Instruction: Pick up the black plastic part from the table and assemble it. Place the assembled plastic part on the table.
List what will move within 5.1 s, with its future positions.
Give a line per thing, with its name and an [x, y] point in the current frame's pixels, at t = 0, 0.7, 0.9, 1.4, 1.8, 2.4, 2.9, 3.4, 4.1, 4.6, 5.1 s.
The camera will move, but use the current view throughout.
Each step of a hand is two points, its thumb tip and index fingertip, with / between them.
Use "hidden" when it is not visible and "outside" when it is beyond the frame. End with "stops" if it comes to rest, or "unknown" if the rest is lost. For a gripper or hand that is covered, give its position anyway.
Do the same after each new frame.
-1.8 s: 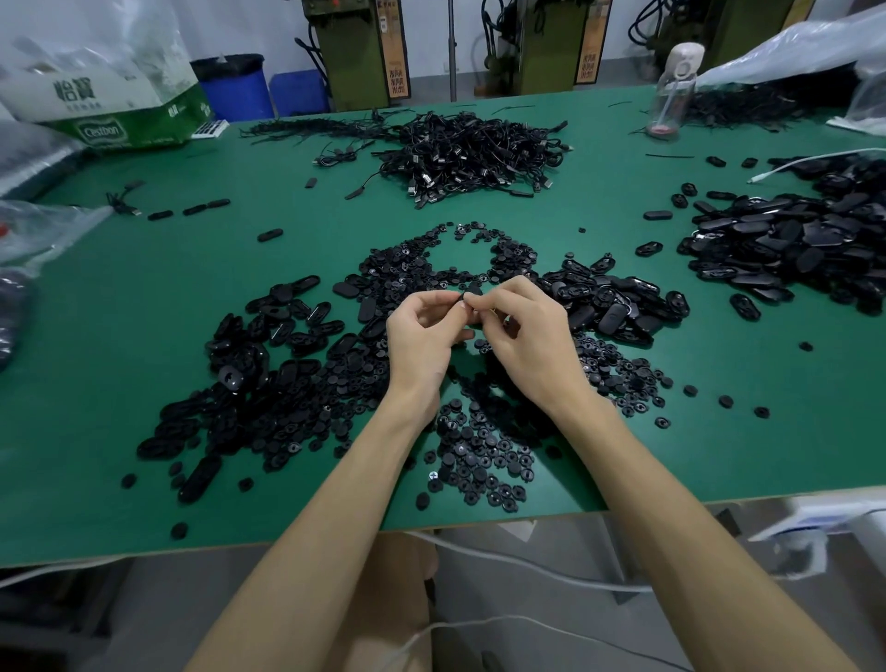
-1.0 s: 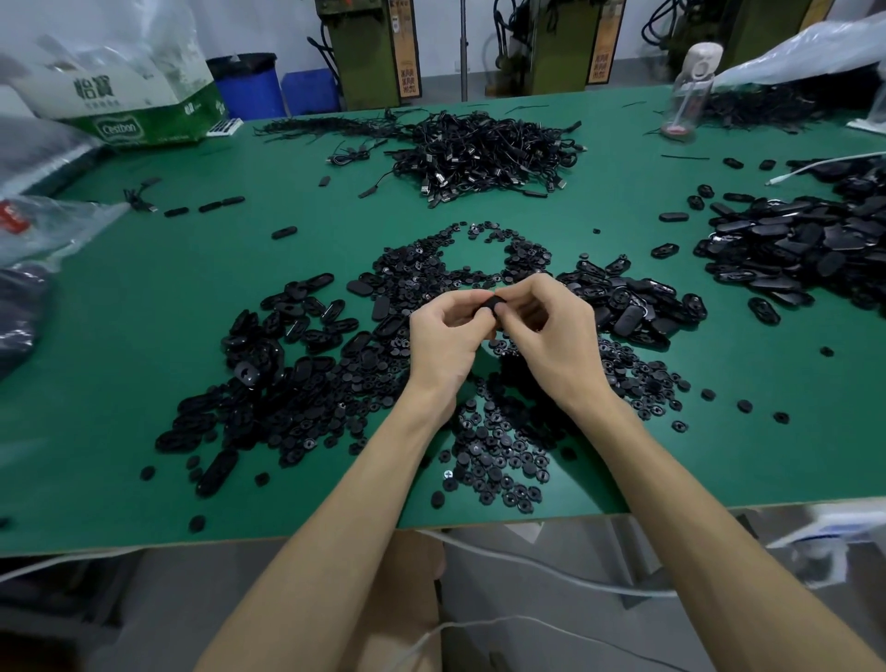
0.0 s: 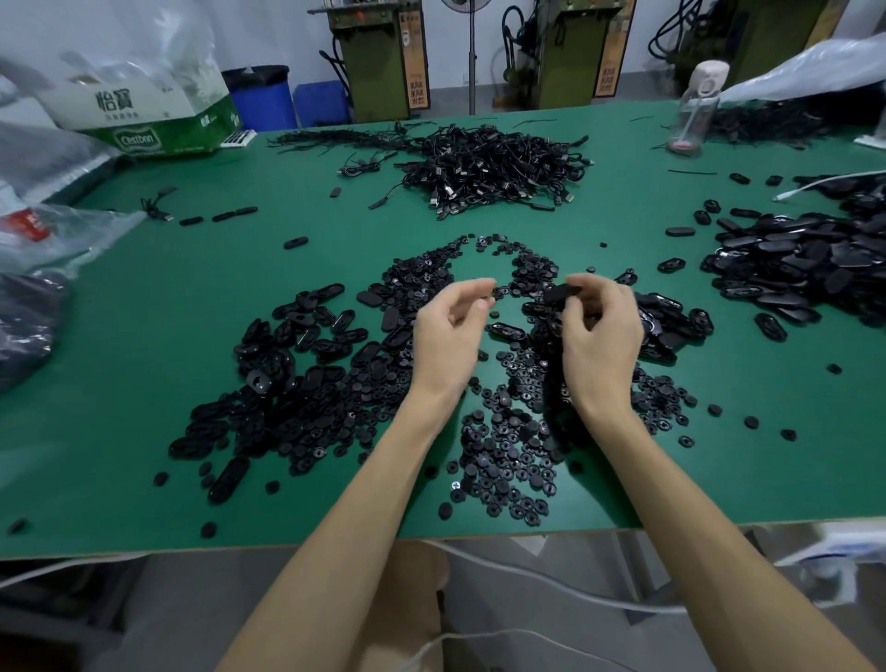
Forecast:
small black round button: hidden hidden [476, 359] [489, 345] [499, 332] [516, 313] [503, 318] [502, 314] [497, 319] hidden hidden
left hand: [480, 304]/[490, 286] [334, 335]/[326, 336] [324, 333]/[322, 333] [393, 294]/[409, 292] [469, 307]/[489, 314] [465, 325]/[487, 313] [466, 332]/[482, 313] [476, 307]/[491, 304] [482, 320]/[475, 318] [487, 328]/[487, 310] [486, 328]/[489, 313]
right hand: [575, 294]/[568, 276] [472, 360]/[475, 338] [478, 358]/[481, 352] [506, 330]/[492, 330] [524, 308]/[506, 315] [528, 305]/[513, 309] [510, 322]/[506, 314] [508, 320]/[504, 314] [505, 324]/[503, 320] [507, 320]/[506, 317] [507, 327]/[502, 321]

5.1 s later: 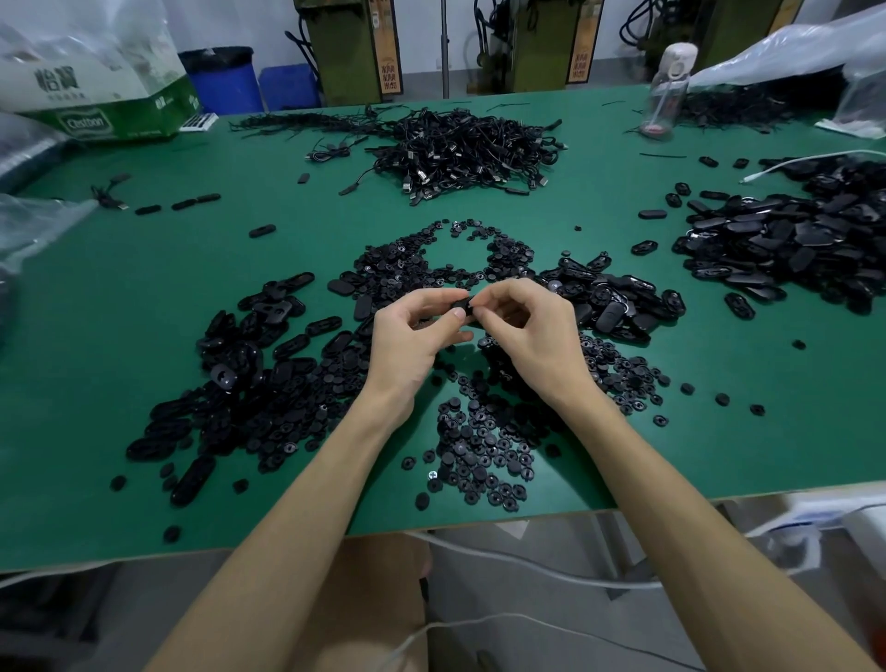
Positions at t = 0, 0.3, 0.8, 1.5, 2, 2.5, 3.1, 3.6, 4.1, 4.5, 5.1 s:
black oval plastic shell: [462, 306] [465, 310] [472, 310] [461, 318] [469, 309] [549, 278] hidden hidden hidden hidden hidden
black oval plastic shell: hidden hidden hidden hidden hidden hidden [410, 286] [445, 296] [451, 290] [455, 290] [467, 296]
small black round button: hidden hidden hidden hidden hidden hidden hidden [463, 325] [487, 304] [489, 293] [477, 300]
left hand: [461, 314]/[463, 298] [465, 321]/[465, 304] [465, 322]/[462, 312] [460, 330]/[458, 318] [463, 322]/[457, 312] [335, 304]/[346, 282] [423, 296]/[424, 278] [446, 287]/[460, 284] [441, 285]/[462, 281] [448, 294]/[452, 291] [467, 310]/[469, 286]
right hand: [482, 312]/[476, 306] [479, 313]/[482, 305] [475, 314]/[487, 311] [470, 321]/[477, 322] [476, 312]/[479, 305] [561, 280]/[553, 268] [445, 350]/[444, 336] [463, 325]/[470, 324] [491, 312]/[487, 294] [496, 296]/[494, 292] [488, 306]/[482, 300]

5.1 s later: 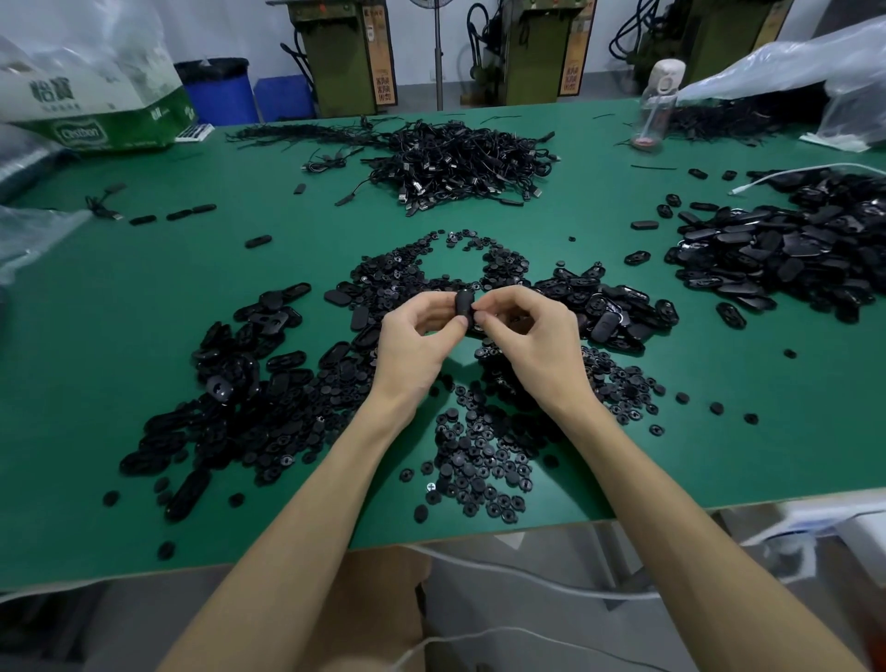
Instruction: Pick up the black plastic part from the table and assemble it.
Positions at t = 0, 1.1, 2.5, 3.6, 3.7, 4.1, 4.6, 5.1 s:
black oval plastic shell: [464, 306] [460, 307] [465, 316] [469, 319] [469, 319] [474, 316] [463, 319] [505, 295]
left hand: [464, 321]/[466, 296] [459, 318]/[464, 298] [455, 316]/[467, 308] [458, 317]/[464, 305] [457, 317]/[462, 304] [463, 322]/[466, 310] [458, 323]/[465, 307] [428, 296]/[438, 282]
right hand: [484, 317]/[479, 310] [480, 315]/[468, 293] [481, 318]/[479, 313] [484, 315]/[473, 310] [488, 314]/[469, 305] [485, 310]/[481, 305] [481, 316]/[478, 311] [523, 293]/[516, 283]

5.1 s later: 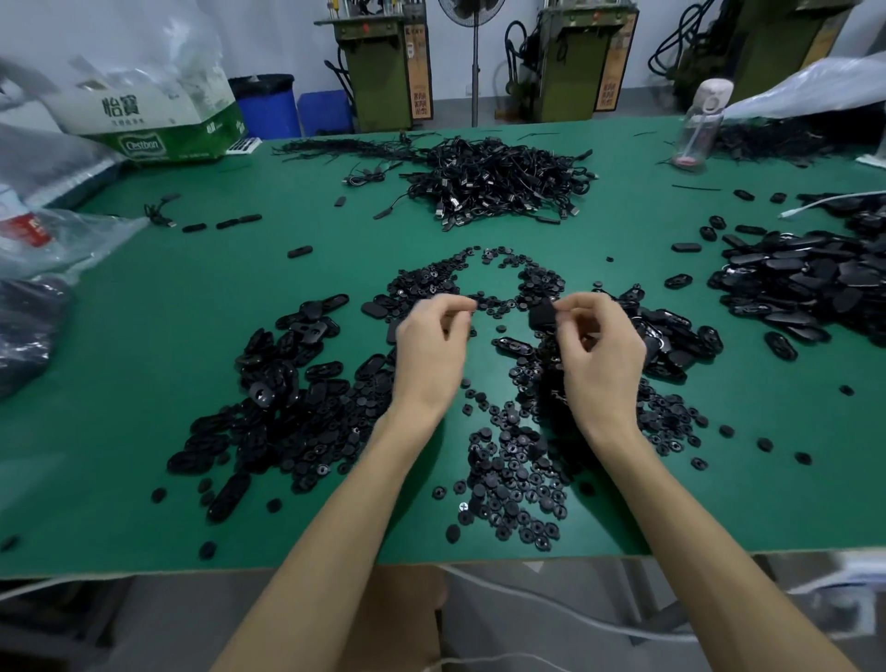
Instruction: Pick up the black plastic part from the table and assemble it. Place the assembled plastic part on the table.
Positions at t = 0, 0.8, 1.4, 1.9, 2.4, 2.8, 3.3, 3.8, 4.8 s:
black oval plastic shell: hidden hidden [419, 310] [447, 329] [459, 333] [486, 339] [478, 340] [479, 343] [486, 345]
left hand: [466, 313]/[477, 300] [311, 328]/[308, 317] [420, 316]/[429, 313] [443, 342]/[460, 335] [453, 344]/[459, 322] [478, 356]/[486, 320] [482, 356]/[480, 319] [485, 354]/[481, 327] [472, 346]/[470, 349]
right hand: [562, 315]/[556, 305] [476, 364]/[475, 336] [435, 355]/[446, 345] [462, 353]/[463, 360] [488, 346]/[486, 339] [505, 342]/[503, 339] [502, 349]/[501, 332] [497, 350]/[504, 340] [499, 351]/[504, 344]

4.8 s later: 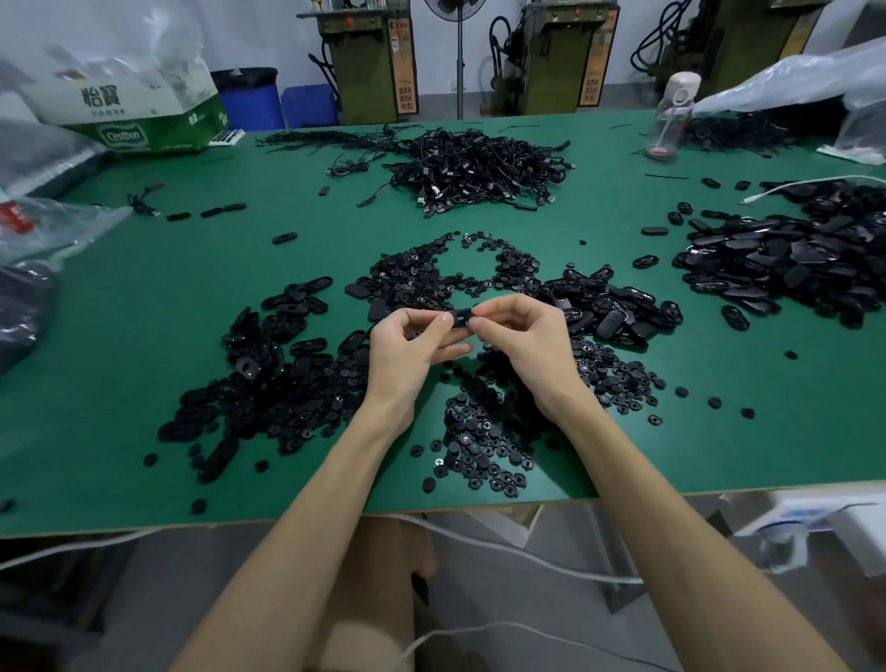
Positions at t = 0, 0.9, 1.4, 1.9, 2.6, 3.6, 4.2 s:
black oval plastic shell: [461, 317] [456, 321] [466, 321] [456, 330] [545, 293] hidden hidden
left hand: [448, 319]/[446, 322] [451, 326]/[448, 318] [459, 331]/[459, 321] [450, 340]/[456, 325] [404, 315]/[431, 292] [432, 304]/[438, 295] [523, 379]/[530, 384]
right hand: [473, 323]/[477, 316] [473, 328]/[458, 318] [476, 324]/[473, 315] [466, 334]/[463, 325] [559, 296]/[554, 280] [480, 334]/[480, 329] [513, 283]/[507, 277]

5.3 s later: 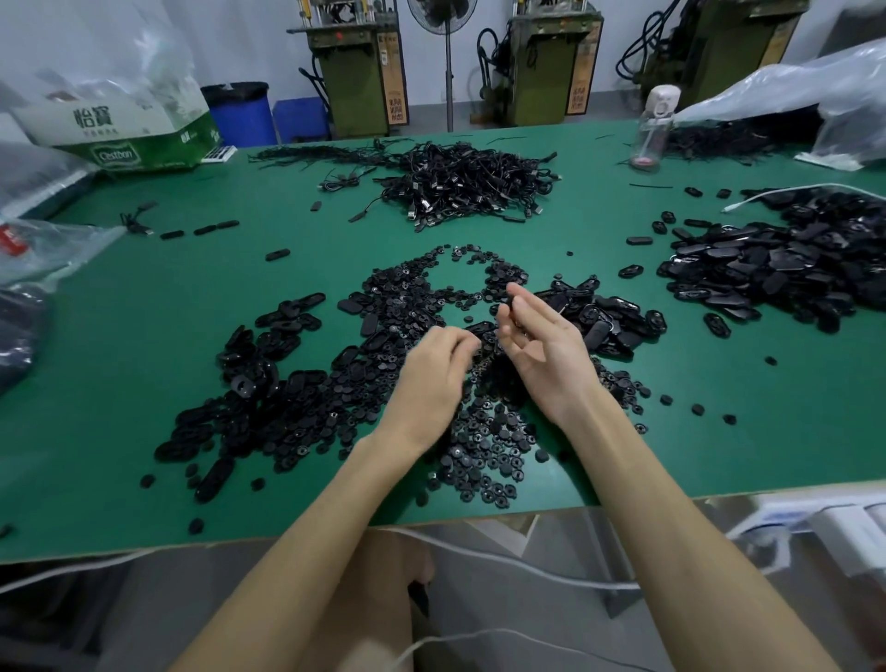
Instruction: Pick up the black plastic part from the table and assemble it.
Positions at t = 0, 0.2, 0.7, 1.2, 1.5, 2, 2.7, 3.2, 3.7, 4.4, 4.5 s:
black oval plastic shell: hidden [443, 319] [460, 322] [455, 325] [468, 321] [461, 326] [465, 323] [468, 327] [468, 326] [465, 337] [464, 339]
small black round button: hidden [490, 313] [480, 315] [480, 317] [485, 314] [472, 321] hidden hidden hidden hidden hidden
left hand: [471, 342]/[479, 344] [434, 316]/[455, 325] [459, 322]/[474, 316] [459, 339]/[463, 311] [467, 333]/[468, 312] [458, 340]/[470, 309] [461, 322]/[464, 324] [464, 329]/[469, 335] [464, 332]/[471, 334] [467, 342]/[468, 344] [465, 346]/[467, 347]
right hand: [513, 305]/[505, 289] [491, 319]/[490, 299] [479, 323]/[479, 304] [484, 322]/[480, 305] [487, 319]/[484, 306] [476, 329]/[472, 316] [478, 329]/[477, 322] [474, 334]/[478, 326] [471, 330]/[481, 327] [472, 328]/[471, 331] [468, 331]/[468, 334]

